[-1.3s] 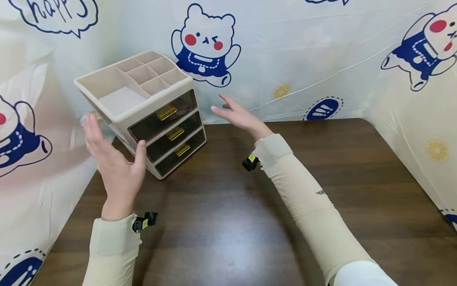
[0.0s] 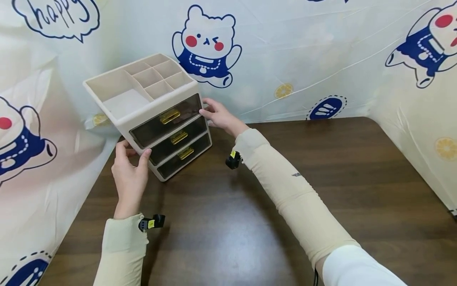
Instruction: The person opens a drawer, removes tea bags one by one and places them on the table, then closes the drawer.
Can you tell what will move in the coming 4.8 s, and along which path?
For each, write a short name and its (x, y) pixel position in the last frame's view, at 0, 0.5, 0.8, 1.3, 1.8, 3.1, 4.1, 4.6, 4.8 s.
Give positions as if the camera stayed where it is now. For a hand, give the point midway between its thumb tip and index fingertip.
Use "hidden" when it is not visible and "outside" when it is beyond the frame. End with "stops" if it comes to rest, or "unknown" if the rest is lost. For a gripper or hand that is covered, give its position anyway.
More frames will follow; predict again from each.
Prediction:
beige drawer organizer: (151, 117) (164, 117) (181, 116) (203, 113) (226, 110) (245, 109) stops
translucent drawer with gold handle: (169, 119) (177, 122) (189, 122) (208, 121) (228, 119) (248, 118) (248, 116) (250, 123) (250, 127)
left hand: (133, 145) (140, 144) (151, 141) (169, 135) (188, 131) (196, 110) (208, 103) stops
right hand: (192, 105) (203, 110) (217, 113) (236, 116) (257, 117) (282, 108) (245, 114) (247, 122) (248, 127)

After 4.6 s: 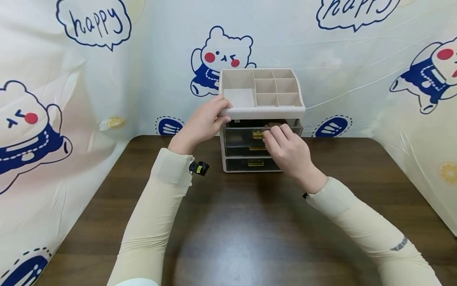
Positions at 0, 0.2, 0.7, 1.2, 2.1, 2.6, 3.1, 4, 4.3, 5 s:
translucent drawer with gold handle: (262, 134) (263, 138) (263, 144) (266, 147) (266, 152) stops
pink and black tea bag: hidden (274, 136) (274, 136) (274, 136) (274, 136) (274, 136) (274, 136) (282, 148) (283, 146) (286, 139)
right hand: (260, 133) (261, 138) (262, 148) (265, 155) (283, 147) (269, 109) (260, 129) (264, 132) (266, 134) (272, 119)

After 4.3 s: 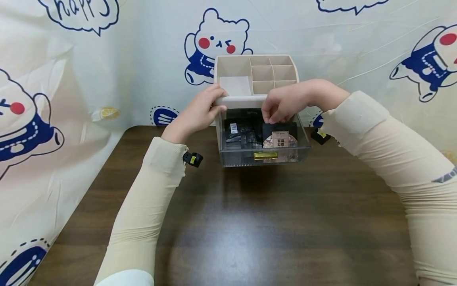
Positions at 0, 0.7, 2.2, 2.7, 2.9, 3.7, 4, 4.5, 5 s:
pink and black tea bag: (280, 137) (282, 130) (334, 145) (332, 161) (328, 162) stops
right hand: (263, 124) (269, 109) (339, 137) (336, 155) (342, 153) (321, 88) (294, 80) (256, 109) (250, 123)

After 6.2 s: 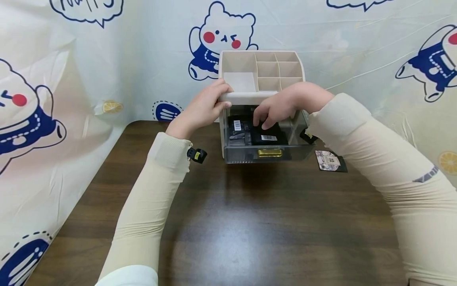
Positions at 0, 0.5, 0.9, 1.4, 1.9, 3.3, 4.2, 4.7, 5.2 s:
black tea bag: (268, 133) (273, 136) (276, 132) (281, 130) (281, 127) (353, 134) (342, 162) stops
right hand: (251, 126) (255, 123) (261, 115) (268, 114) (269, 109) (356, 125) unknown

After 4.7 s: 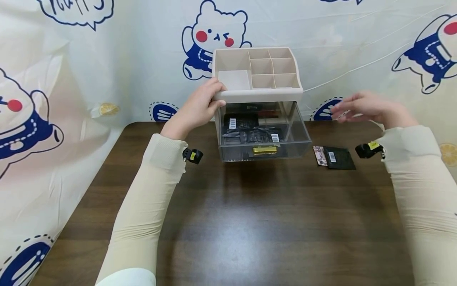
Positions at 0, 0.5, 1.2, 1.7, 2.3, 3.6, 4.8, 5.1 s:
black tea bag: (266, 137) (266, 137) (266, 137) (266, 135) (268, 134) (280, 116) (340, 134) (344, 151)
right hand: (325, 109) (287, 87) (248, 120) (249, 122) (250, 121) (263, 95) (331, 121) (334, 139)

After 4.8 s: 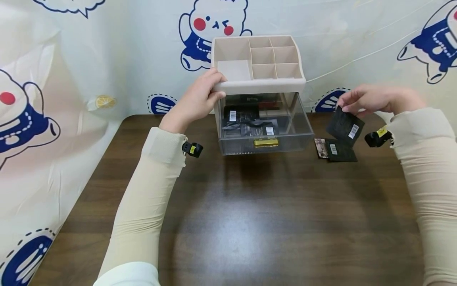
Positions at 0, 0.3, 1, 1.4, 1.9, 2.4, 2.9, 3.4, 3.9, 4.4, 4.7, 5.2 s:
black tea bag: (345, 126) (348, 144) (343, 157) stops
black tea bag: (259, 130) (259, 130) (259, 130) (259, 130) (259, 130) (259, 130) (259, 130) (260, 128) (261, 127) (261, 126) (264, 118) (296, 93)
right hand: (334, 113) (337, 132) (336, 136) (327, 110) (294, 83) (249, 102) (248, 115) (246, 113) (248, 116) (248, 114) (254, 103) (289, 76)

